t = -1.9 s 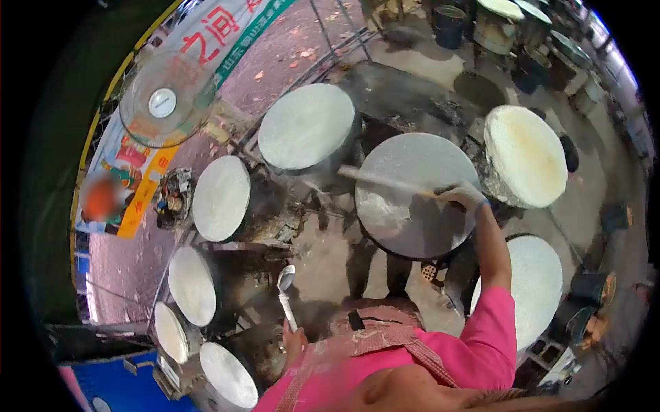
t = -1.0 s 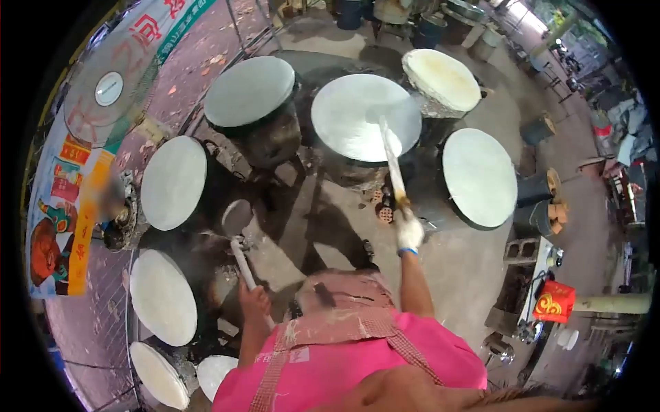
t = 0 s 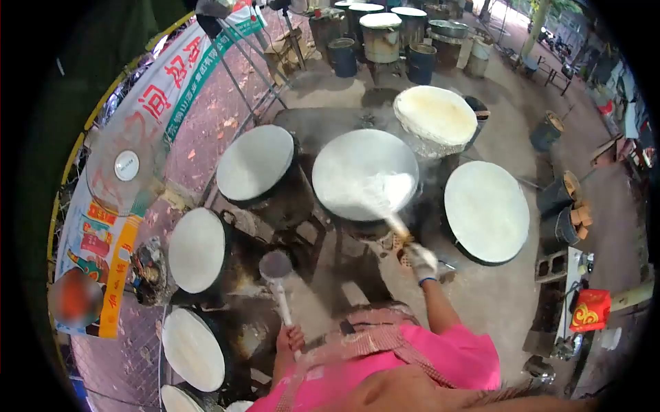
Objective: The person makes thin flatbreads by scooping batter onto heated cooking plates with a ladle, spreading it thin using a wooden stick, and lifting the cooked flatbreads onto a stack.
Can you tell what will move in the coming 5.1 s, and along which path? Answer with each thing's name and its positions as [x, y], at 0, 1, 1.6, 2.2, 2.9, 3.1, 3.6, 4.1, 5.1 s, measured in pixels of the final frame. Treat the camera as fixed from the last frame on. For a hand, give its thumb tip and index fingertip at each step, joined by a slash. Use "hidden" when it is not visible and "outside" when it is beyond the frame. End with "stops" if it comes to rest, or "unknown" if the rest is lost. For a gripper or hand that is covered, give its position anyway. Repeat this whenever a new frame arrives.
metal ladle with white handle: [279, 294] [282, 289] [285, 264] [350, 200] [367, 249] [426, 247] [468, 225] [436, 239] [517, 217]
long flat wooden spreading stick: [392, 221] [416, 175] [394, 180] [386, 210] [437, 201] [483, 219] [486, 241] [487, 258] [538, 231]
left hand: [290, 323]/[289, 333] [291, 314]/[288, 323] [288, 280]/[285, 290] [362, 208]/[358, 213] [363, 264]/[364, 274] [424, 252]/[418, 265] [474, 232]/[468, 234] [431, 247]/[428, 258] [515, 221]/[511, 231]
right hand: [404, 246]/[409, 245] [419, 203]/[420, 208] [418, 200]/[419, 198] [402, 240]/[406, 239] [449, 241]/[452, 240] [493, 261]/[495, 255] [496, 287]/[499, 283] [494, 290]/[491, 294] [540, 271]/[540, 265]

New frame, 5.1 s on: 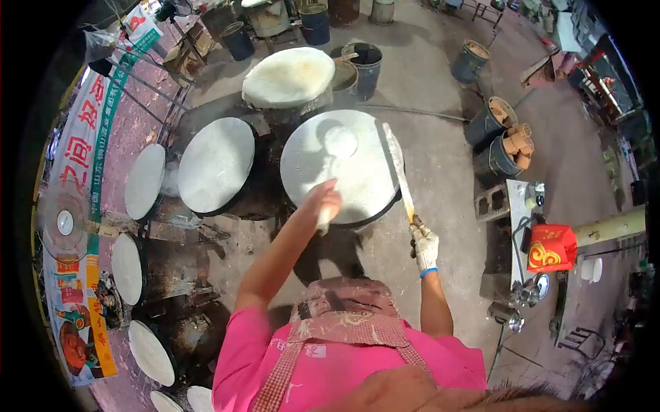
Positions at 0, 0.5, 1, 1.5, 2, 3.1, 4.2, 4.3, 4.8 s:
metal ladle with white handle: [332, 173] [354, 151] [310, 176] [333, 179] [320, 186] [183, 354] [214, 374] [215, 378] [224, 390]
long flat wooden spreading stick: [401, 178] [394, 165] [383, 167] [381, 185] [365, 194] [159, 289] [171, 364] stops
left hand: [332, 178]/[325, 192] [360, 153]/[354, 162] [303, 183]/[298, 201] [342, 182]/[336, 191] [327, 189]/[327, 198] [188, 358]/[194, 359] [216, 369]/[211, 367] [220, 374]/[214, 372] [231, 389]/[229, 387]
right hand: [414, 228]/[415, 219] [415, 211]/[419, 205] [412, 212]/[413, 207] [404, 233]/[403, 226] [394, 239]/[398, 235] [177, 278]/[182, 275] [147, 339]/[145, 343] stops

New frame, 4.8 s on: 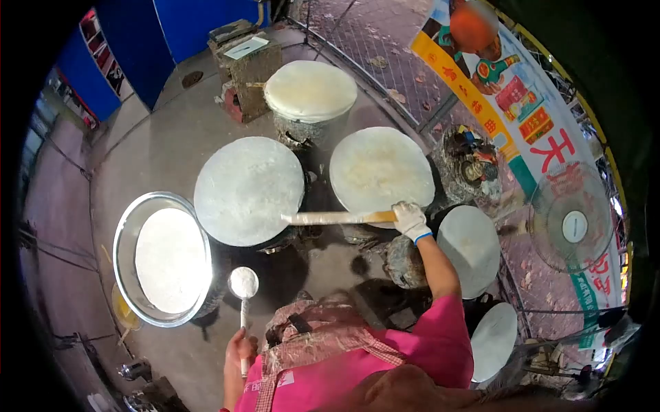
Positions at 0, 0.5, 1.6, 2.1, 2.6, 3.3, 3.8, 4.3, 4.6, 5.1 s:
metal ladle with white handle: [244, 311] [241, 298] [233, 282] [168, 300] [166, 313] [74, 284] [169, 273] [383, 179] [382, 166] [374, 115]
long flat wooden spreading stick: [342, 217] [314, 39] [369, 66] [178, 240] [185, 290] [127, 252] [239, 274] [446, 235] [425, 203] [422, 187]
thin round flatbread: [381, 173] [374, 109] [311, 95] stops
left hand: [239, 326]/[241, 341] [242, 314]/[247, 329] [241, 299]/[247, 304] [178, 315]/[177, 312] [165, 305]/[165, 312] [85, 306]/[85, 298] [165, 282]/[166, 290] [372, 190]/[371, 198] [381, 178]/[378, 161] [364, 144]/[365, 117]
right hand: [397, 218]/[395, 208] [390, 66]/[393, 58] [359, 90]/[365, 94] [201, 223]/[207, 221] [205, 295]/[216, 285] [166, 278]/[172, 275] [275, 302]/[282, 302] [443, 289]/[449, 285] [426, 243]/[430, 240] [413, 213]/[412, 211]

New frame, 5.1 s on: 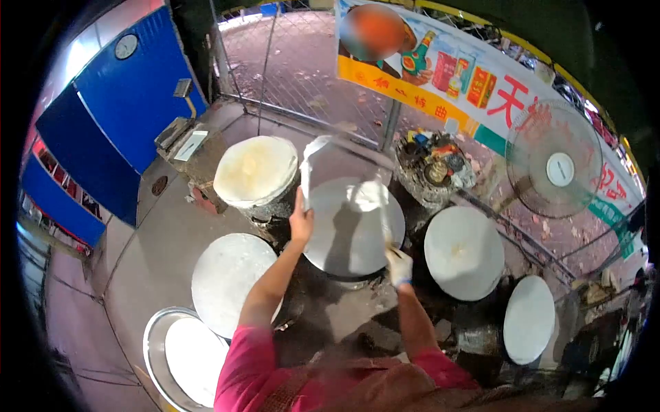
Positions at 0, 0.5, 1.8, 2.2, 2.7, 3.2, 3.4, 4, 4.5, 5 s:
metal ladle with white handle: [306, 180] [285, 260] [293, 299] [296, 313] [295, 326] [297, 339] [292, 344] [269, 365] [262, 375] [275, 367]
long flat wooden spreading stick: [386, 221] [347, 216] [349, 222] [345, 226] [357, 238] [363, 244] [341, 221] [340, 287] [331, 287] [392, 258]
left hand: [310, 212]/[298, 188] [284, 299]/[278, 279] [311, 330]/[300, 318] [312, 341]/[302, 330] [311, 355]/[302, 342] [313, 367]/[303, 355] [309, 375]/[301, 363] [275, 394]/[270, 376] [269, 410]/[263, 392] [280, 399]/[281, 398]
right hand: [387, 251]/[388, 248] [364, 250]/[366, 247] [388, 240]/[387, 243] [389, 238]/[388, 240] [401, 234]/[402, 236] [412, 230]/[415, 232] [379, 215]/[383, 217] [362, 321]/[365, 314] [350, 316]/[357, 312] [400, 291]/[403, 289]

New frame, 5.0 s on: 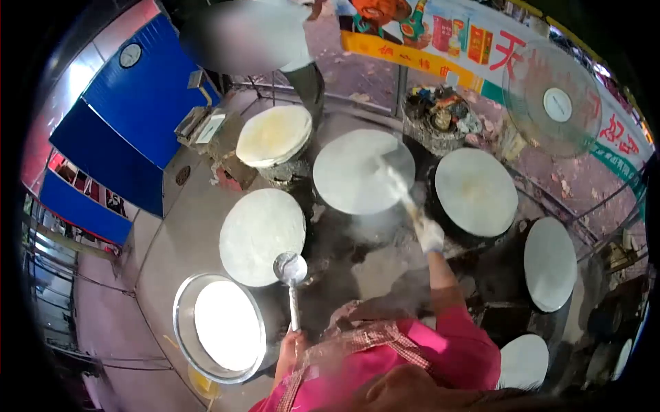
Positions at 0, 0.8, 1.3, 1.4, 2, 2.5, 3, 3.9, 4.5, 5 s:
metal ladle with white handle: [293, 297] [325, 280] [304, 279] [306, 278] [311, 237] [348, 195] [328, 227] [386, 282] [408, 268] [390, 290]
long flat wooden spreading stick: [402, 192] [404, 143] [406, 152] [406, 154] [407, 167] [385, 202] [379, 206] [456, 225] [471, 263] [438, 223]
left hand: [297, 332]/[298, 331] [323, 314]/[322, 314] [307, 313]/[305, 316] [307, 305]/[305, 310] [310, 256]/[307, 263] [358, 201]/[354, 207] [325, 252]/[328, 247] [381, 294]/[390, 291] [399, 278]/[408, 279] [384, 305]/[385, 306]
right hand: [413, 222]/[417, 222] [415, 170]/[418, 169] [416, 201]/[415, 205] [398, 215]/[399, 217] [423, 189]/[424, 192] [403, 228]/[406, 225] [403, 243]/[410, 234] [473, 267]/[478, 265] [482, 312]/[492, 308] [480, 235]/[481, 226]

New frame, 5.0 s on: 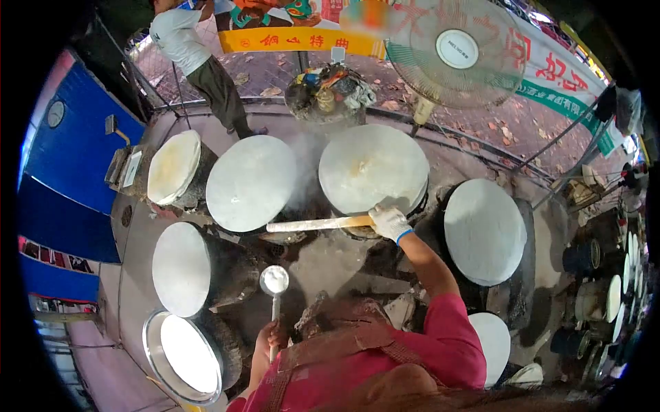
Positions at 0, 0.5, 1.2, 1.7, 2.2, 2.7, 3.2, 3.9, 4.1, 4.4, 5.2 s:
metal ladle with white handle: [276, 307] [260, 314] [194, 353] [184, 336] [174, 327] [175, 371] [208, 378] hidden [114, 397] [134, 388] [256, 305]
long flat wooden spreading stick: [322, 224] [313, 110] [146, 143] [136, 93] [181, 126] [151, 292] [199, 359] [94, 354] [125, 357] [155, 356] [328, 314]
thin round flatbread: [373, 171] [371, 137] [224, 121] [145, 148] [175, 166] stops
left hand: [275, 322]/[273, 324] [262, 330]/[266, 326] [203, 362]/[205, 372] [191, 344]/[196, 353] [179, 335]/[184, 341] [184, 375]/[184, 372] [209, 376]/[210, 379] unknown
right hand: [376, 224]/[376, 215] [390, 121]/[392, 114] [171, 123]/[175, 118] [144, 113]/[146, 112] [189, 155]/[194, 157] [158, 266]/[157, 260] [202, 352]/[203, 341] [113, 349]/[108, 340] [146, 358]/[149, 354] [175, 359]/[179, 349] [361, 340]/[365, 331]

